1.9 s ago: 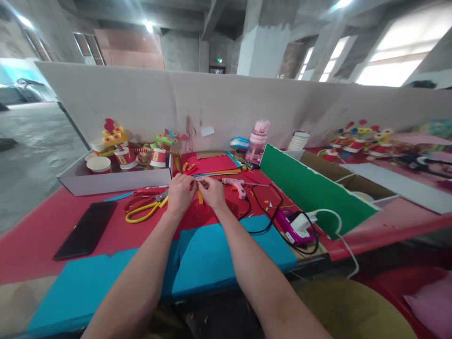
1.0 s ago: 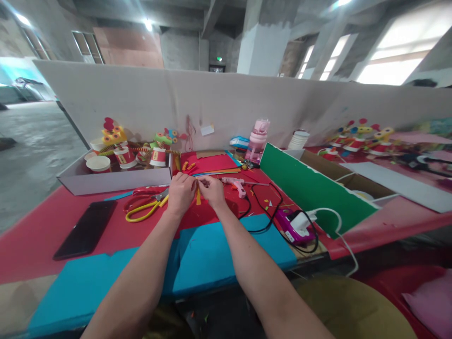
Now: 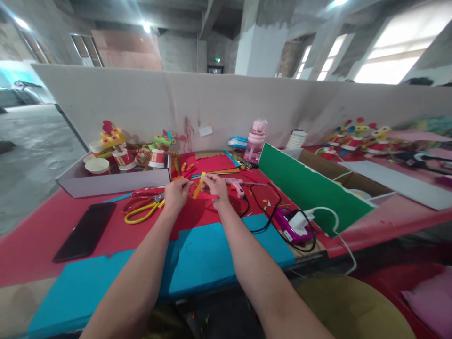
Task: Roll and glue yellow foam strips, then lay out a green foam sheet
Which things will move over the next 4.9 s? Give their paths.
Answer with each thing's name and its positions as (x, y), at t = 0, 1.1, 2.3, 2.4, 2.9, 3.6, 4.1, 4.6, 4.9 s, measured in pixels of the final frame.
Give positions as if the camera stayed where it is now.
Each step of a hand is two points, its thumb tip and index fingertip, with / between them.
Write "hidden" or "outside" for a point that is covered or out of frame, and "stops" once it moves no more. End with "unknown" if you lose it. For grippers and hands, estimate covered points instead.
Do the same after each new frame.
yellow foam strip joined to a red strip: (199, 186) (204, 176) (205, 180) (207, 179) (207, 180) (199, 178) stops
right hand: (203, 175)/(203, 178) (201, 181)/(204, 178) (192, 184)/(194, 184) (194, 182)/(195, 183) (195, 182)/(195, 184) (208, 174)/(210, 178) (212, 171)/(210, 177) (209, 173)/(210, 179) (210, 174)/(209, 178)

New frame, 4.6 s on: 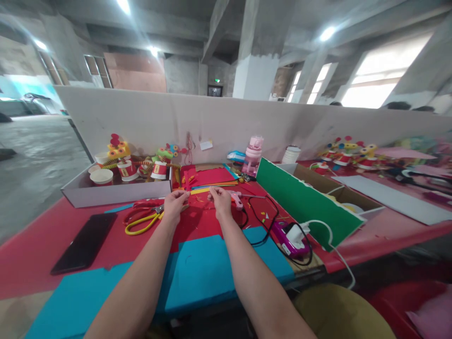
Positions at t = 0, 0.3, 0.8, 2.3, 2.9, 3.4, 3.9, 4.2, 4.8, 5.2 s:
yellow foam strip joined to a red strip: (201, 190) (199, 191) (199, 190) (198, 191) (199, 192) (198, 192) (197, 193) (199, 191) (208, 193) (195, 198)
right hand: (210, 186)/(210, 191) (210, 187)/(209, 190) (212, 184)/(209, 190) (208, 190)/(208, 194) (209, 186)/(209, 194) (207, 189)/(208, 193) (207, 190)/(207, 194) (217, 183)/(215, 190) (197, 194)/(198, 196) (197, 195)/(198, 195)

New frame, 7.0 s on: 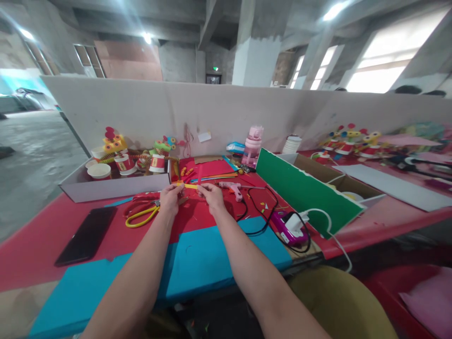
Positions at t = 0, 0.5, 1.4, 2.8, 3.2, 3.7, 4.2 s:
left hand: (185, 184)/(183, 186) (176, 181)/(174, 185) (187, 185)/(183, 187) (195, 189)/(193, 192) stops

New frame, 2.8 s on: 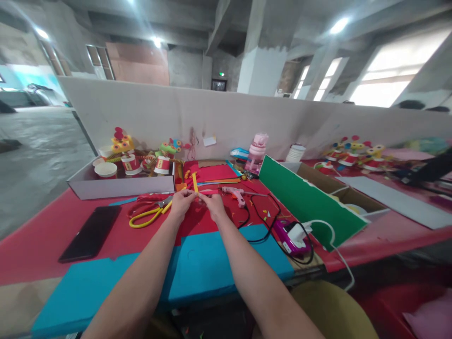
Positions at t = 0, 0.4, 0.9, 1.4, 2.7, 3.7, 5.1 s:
right hand: (198, 192)/(199, 194) (199, 192)/(199, 194) (201, 191)/(201, 194) (200, 191)/(200, 195) (201, 191)/(201, 193) (200, 191)/(200, 191) (207, 186)/(206, 190)

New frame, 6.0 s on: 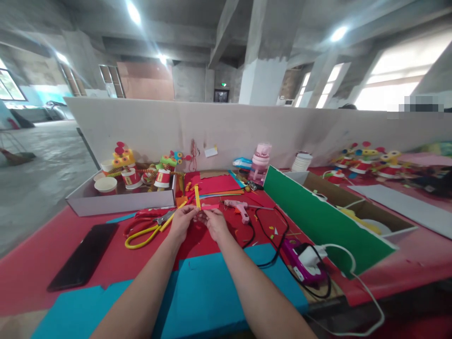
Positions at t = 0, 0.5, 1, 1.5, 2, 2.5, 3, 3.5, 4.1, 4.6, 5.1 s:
yellow foam strip joined to a red strip: (198, 198) (197, 197) (199, 196) (199, 195) (201, 196) (210, 196) (203, 198) (209, 206) (205, 206) (203, 199) (209, 203)
left hand: (200, 209)/(199, 211) (200, 208)/(199, 211) (202, 211)/(200, 209) (199, 207)/(198, 208) (199, 208)/(197, 210) (188, 201)/(188, 205) (184, 200)/(183, 204) (201, 208)/(199, 211) (198, 209)/(193, 213) (195, 206)/(192, 211) (199, 208)/(197, 213)
right hand: (201, 206)/(203, 209) (201, 207)/(202, 208) (201, 206)/(201, 206) (204, 202)/(201, 205) (199, 207)/(200, 208) (205, 205)/(206, 206) (200, 207)/(202, 209) (200, 207)/(199, 209) (213, 198)/(212, 203) (213, 200)/(213, 205) (200, 208)/(202, 210)

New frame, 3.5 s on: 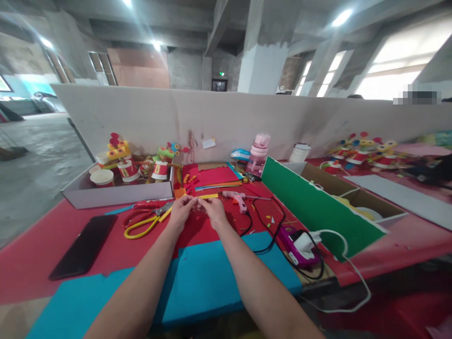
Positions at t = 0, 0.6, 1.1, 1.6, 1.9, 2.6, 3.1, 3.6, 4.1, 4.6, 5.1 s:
yellow foam strip joined to a red strip: (208, 197) (203, 196) (201, 190) (208, 194) (204, 194) (188, 203) stops
right hand: (198, 197)/(198, 200) (212, 189)/(211, 194) (211, 190)/(211, 195) (198, 199)/(200, 200) stops

